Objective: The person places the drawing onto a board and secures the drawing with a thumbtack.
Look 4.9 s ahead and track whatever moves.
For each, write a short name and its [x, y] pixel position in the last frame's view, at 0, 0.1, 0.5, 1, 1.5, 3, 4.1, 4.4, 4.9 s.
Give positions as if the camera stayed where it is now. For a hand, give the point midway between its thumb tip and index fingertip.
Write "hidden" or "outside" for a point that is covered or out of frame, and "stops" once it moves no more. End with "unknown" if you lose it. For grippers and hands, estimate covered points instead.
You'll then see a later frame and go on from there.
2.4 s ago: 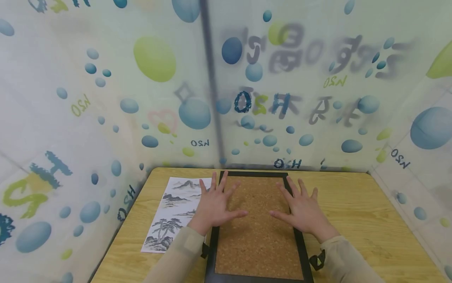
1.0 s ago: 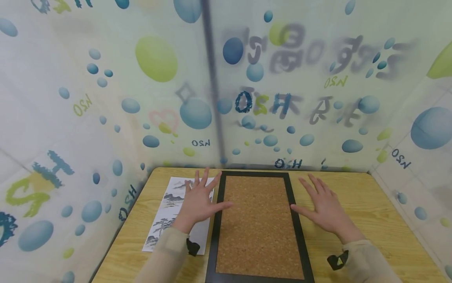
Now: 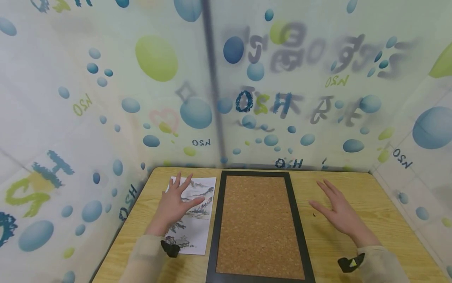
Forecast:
ink landscape drawing on white paper: [182, 213] [182, 213] [182, 213] [182, 213] [182, 213] [187, 216] [177, 206] [179, 204] [186, 200]
small metal thumbtack: [314, 215] [314, 215] [314, 215] [314, 215] [314, 215] [314, 213] [318, 207] [320, 205] [322, 199]
right hand: [311, 191] [312, 191] [314, 195] [314, 201] [310, 211] [312, 215] [315, 207] [318, 204] [320, 198]

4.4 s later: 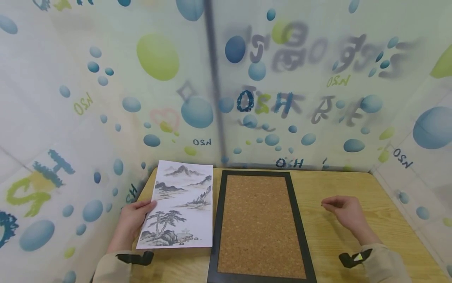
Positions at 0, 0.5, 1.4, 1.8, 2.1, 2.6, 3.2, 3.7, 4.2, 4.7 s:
ink landscape drawing on white paper: [180, 204] [187, 200] [208, 194] [218, 194] [225, 197] [238, 200] [252, 206] [259, 211] [260, 213] [259, 215]
small metal thumbtack: [321, 204] [323, 199] [321, 180] [317, 173] [313, 169] [309, 165] [303, 160] [296, 161] [288, 163] [280, 167]
left hand: [150, 202] [157, 198] [178, 192] [188, 191] [195, 193] [209, 196] [222, 199] [229, 204] stops
right hand: [319, 204] [321, 198] [319, 179] [315, 173] [312, 169] [307, 165] [301, 160] [294, 160] [286, 163] [278, 165]

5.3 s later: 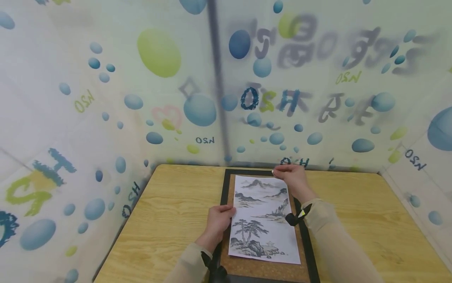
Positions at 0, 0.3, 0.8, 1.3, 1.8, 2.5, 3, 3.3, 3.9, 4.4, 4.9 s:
small metal thumbtack: [273, 171] [269, 174] [265, 176] stops
right hand: [271, 170] [267, 171] [263, 174] [262, 177] stops

